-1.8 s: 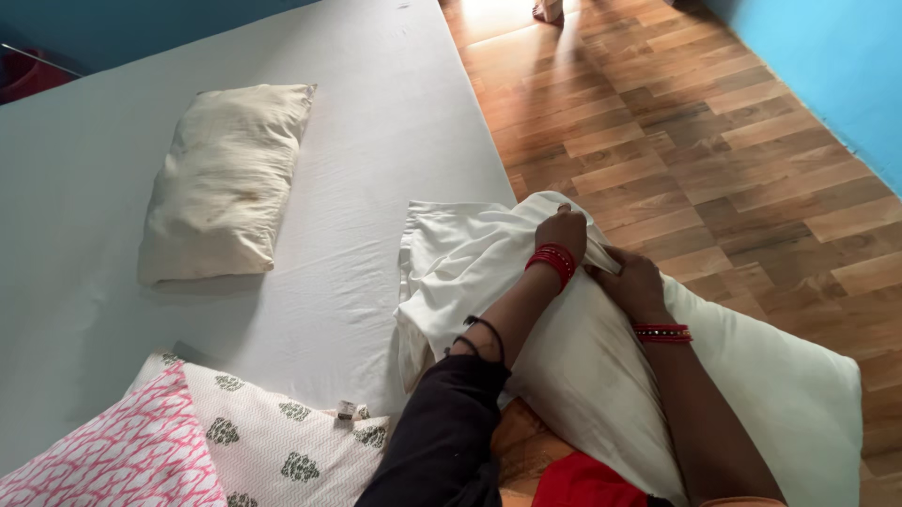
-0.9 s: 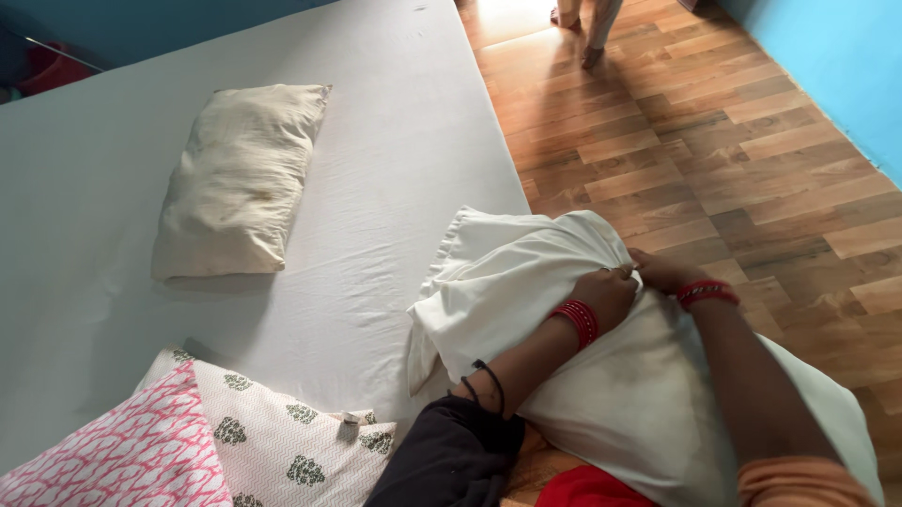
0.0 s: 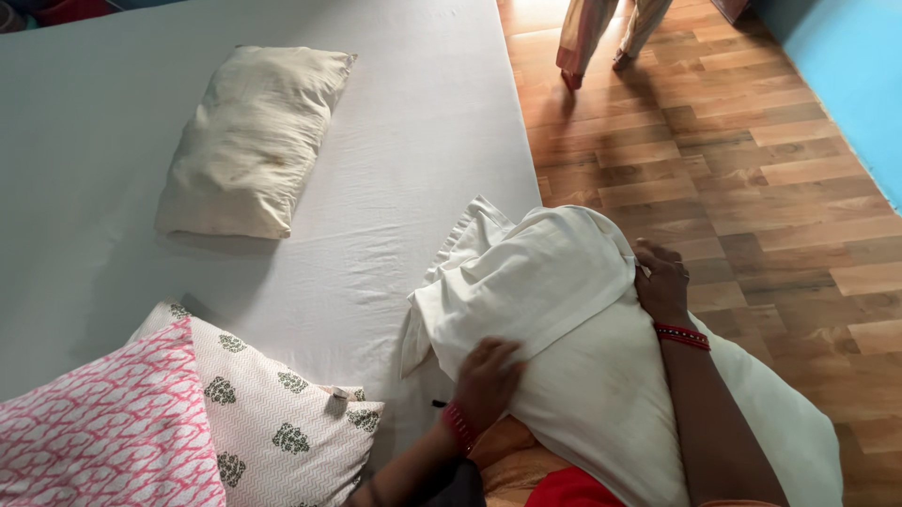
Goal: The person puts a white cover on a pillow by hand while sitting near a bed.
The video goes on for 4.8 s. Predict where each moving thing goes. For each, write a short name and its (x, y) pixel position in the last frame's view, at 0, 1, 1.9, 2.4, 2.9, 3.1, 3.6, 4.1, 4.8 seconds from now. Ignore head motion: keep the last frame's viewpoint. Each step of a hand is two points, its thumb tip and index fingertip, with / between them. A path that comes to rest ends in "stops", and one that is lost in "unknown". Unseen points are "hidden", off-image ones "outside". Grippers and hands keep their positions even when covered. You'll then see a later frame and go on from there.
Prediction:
white pillowcase: (524, 282) (533, 287) (544, 286) (543, 280) (554, 284) (554, 281) (561, 291) stops
long off-white pillow: (634, 375) (637, 377) (645, 379) (644, 377) (652, 377) stops
left hand: (519, 364)/(514, 348) (516, 382)/(516, 391) (532, 411)/(524, 405) (499, 359)/(486, 346) (536, 379)/(534, 374) (541, 393)/(534, 386) (565, 395)/(572, 382) (585, 383)/(588, 360) (603, 391)/(613, 368)
right hand: (631, 264)/(631, 256) (651, 262)/(651, 259) (656, 263)/(654, 258) (644, 258)/(643, 246) (674, 264)/(672, 263) (667, 264)/(666, 261) (670, 271)/(666, 266) (657, 272)/(647, 266) (652, 288)/(644, 281)

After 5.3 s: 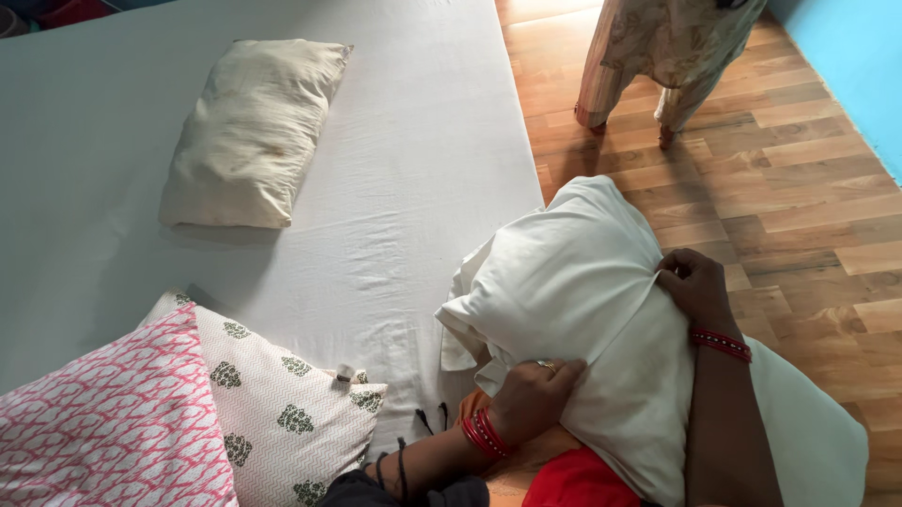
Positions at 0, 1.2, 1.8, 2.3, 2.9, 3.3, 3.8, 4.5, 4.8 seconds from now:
white pillowcase: (557, 282) (552, 283) (532, 242) (510, 219) (513, 245) (515, 229) (512, 232) (520, 228) (506, 235)
long off-white pillow: (657, 366) (649, 382) (627, 353) (588, 329) (595, 344) stops
left hand: (572, 381)/(580, 367) (523, 379)/(500, 362) (512, 319)/(493, 293) (469, 295)/(475, 304) (506, 353)/(508, 369) (496, 325)/(490, 307) (475, 322)/(449, 313) (488, 316)/(483, 315) (504, 309)/(499, 308)
right hand: (661, 273)/(660, 268) (662, 261)/(651, 251) (650, 216)/(646, 217) (619, 234)/(621, 240) (630, 243)/(629, 244) (629, 241)/(630, 243) (629, 239)/(633, 242) (635, 239)/(639, 242) (584, 246)/(597, 211)

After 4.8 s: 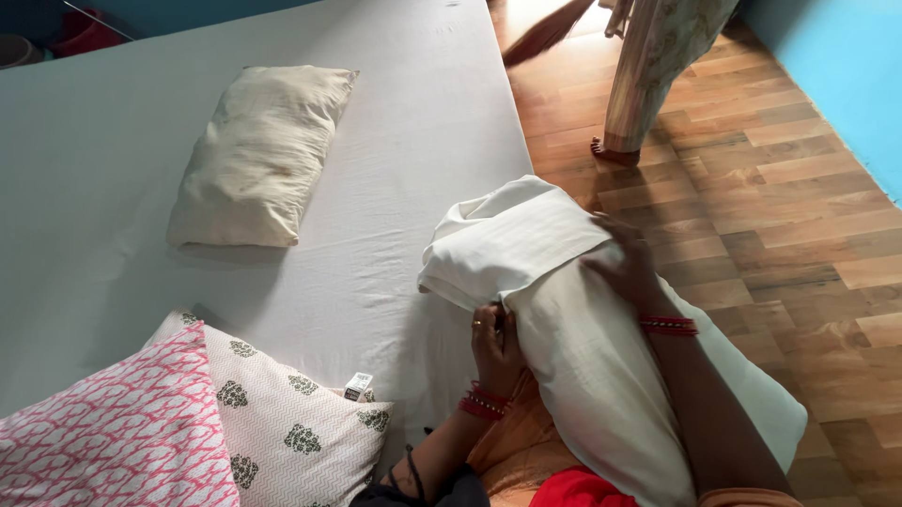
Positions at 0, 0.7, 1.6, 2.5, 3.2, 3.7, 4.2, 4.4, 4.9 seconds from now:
white pillowcase: (510, 242) (518, 249) (507, 248) (518, 245) (527, 241) (525, 250) (532, 256) (522, 257) (521, 249)
long off-white pillow: (600, 345) (606, 345) (604, 346) (607, 342) (611, 345) (616, 349) (622, 355) (612, 354) (610, 352)
left hand: (509, 315)/(504, 314) (530, 339)/(527, 334) (531, 319)/(521, 300) (495, 337)/(493, 330) (525, 332)/(523, 324) (544, 347)/(541, 339) (556, 347)/(547, 349) (529, 343)/(508, 331) (522, 326)/(517, 313)
right hand: (586, 252)/(598, 218) (602, 257)/(601, 261) (569, 285)/(567, 279) (601, 263)/(605, 254) (604, 272)/(601, 253) (595, 307)/(595, 296) (603, 312)/(604, 306) (615, 259)/(622, 237) (616, 272)/(631, 240)

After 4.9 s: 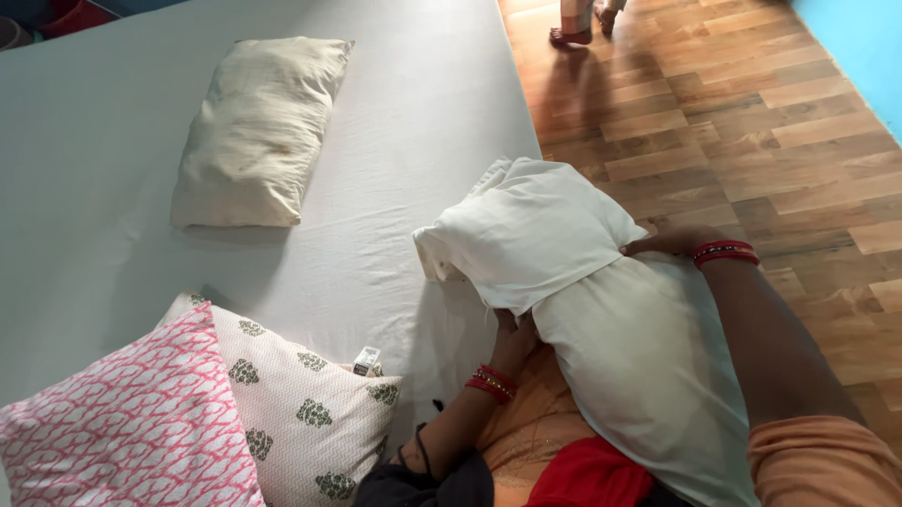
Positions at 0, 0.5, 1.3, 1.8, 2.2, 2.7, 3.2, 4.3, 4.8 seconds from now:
white pillowcase: (528, 232) (538, 219) (552, 219) (544, 224) (546, 238) (541, 226) (538, 225) (546, 229) (551, 231)
left hand: (531, 311)/(525, 297) (531, 320)/(517, 306) (525, 315)/(518, 303) (513, 295)/(507, 281) (529, 338)/(521, 338) (549, 302)/(527, 278) (546, 295)/(541, 286) (591, 299)/(588, 298) (597, 304)/(592, 302)
right hand: (626, 254)/(641, 220) (631, 248)/(662, 207) (632, 249)/(668, 229) (623, 253)/(660, 229) (634, 248)/(662, 231) (631, 253)/(661, 208) (646, 241)/(643, 230) (665, 240)/(666, 245) (680, 236)/(678, 236)

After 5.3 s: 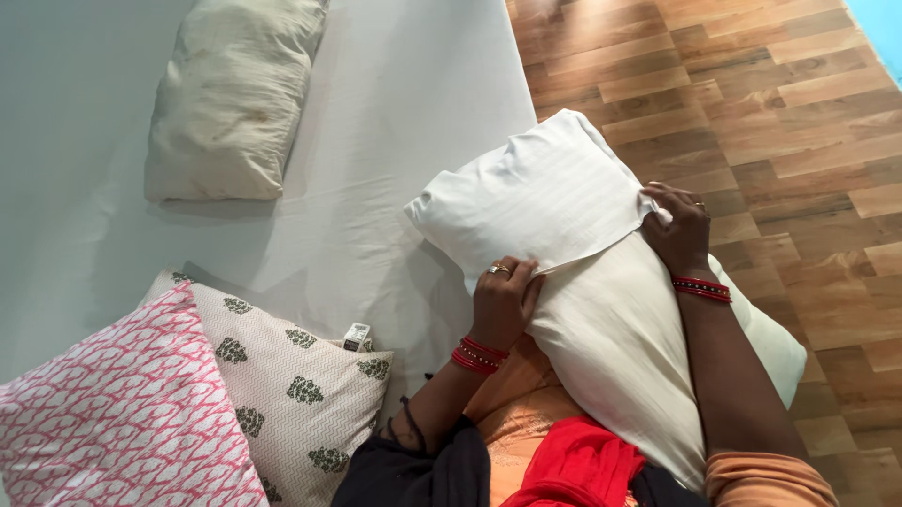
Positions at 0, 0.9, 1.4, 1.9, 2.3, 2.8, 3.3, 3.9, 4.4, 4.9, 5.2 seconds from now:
white pillowcase: (533, 197) (528, 197) (533, 200) (554, 202) (541, 199) (579, 186) (550, 203) (571, 203) (551, 205) stops
long off-white pillow: (612, 304) (610, 301) (611, 301) (619, 299) (614, 298) (631, 293) (619, 299) (634, 299) (625, 302) stops
left hand: (542, 277)/(535, 264) (516, 289)/(509, 288) (506, 291)/(496, 283) (511, 302)/(508, 301) (517, 295)/(487, 269) (510, 299)/(517, 276) (541, 321)/(544, 313) (561, 357)/(565, 331) (545, 303)/(521, 272) (575, 317)/(563, 315) (557, 283)/(550, 259)
right hand: (654, 215)/(648, 196) (639, 211)/(639, 205) (656, 214)/(660, 197) (709, 203)/(699, 208) (672, 206)/(684, 200) (741, 201)/(723, 195) (676, 210)/(660, 218) (698, 210)/(695, 208) (668, 206)/(671, 187) (678, 219)/(681, 217) (665, 217)/(674, 213)

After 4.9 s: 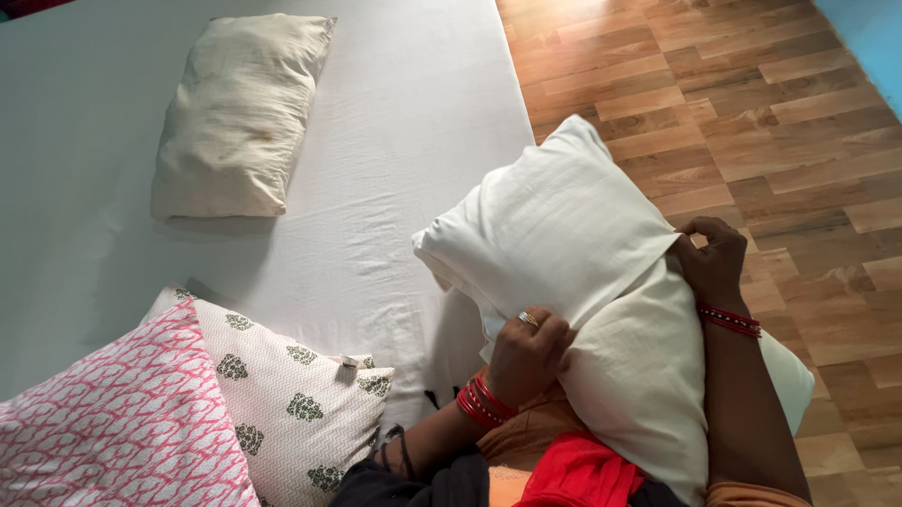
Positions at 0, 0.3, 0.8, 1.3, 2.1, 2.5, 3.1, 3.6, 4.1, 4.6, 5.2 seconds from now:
white pillowcase: (550, 228) (548, 227) (547, 224) (544, 228) (546, 231) (565, 221) (533, 222) (527, 221) (526, 193) (504, 215) (532, 214)
long off-white pillow: (626, 318) (622, 320) (624, 320) (621, 321) (621, 325) (626, 320) (621, 327) (619, 324) (611, 321) (605, 321) (612, 327)
left hand: (573, 332)/(561, 330) (555, 298)/(548, 274) (585, 312)/(579, 307) (533, 308)/(521, 309) (552, 317)/(532, 314) (545, 319)/(531, 322) (634, 259)/(627, 238) (642, 225)/(644, 223) (690, 241)/(690, 229) (653, 219)/(657, 217) (683, 242)/(682, 241)
right hand: (675, 235)/(678, 233) (662, 233)/(671, 229) (668, 242)/(666, 244) (667, 236)/(662, 225) (667, 233)/(662, 229) (719, 227)/(711, 244) (680, 235)/(699, 241) (662, 260)/(666, 245) (654, 286)/(668, 272) (635, 272)/(653, 248) (653, 286)/(661, 258)

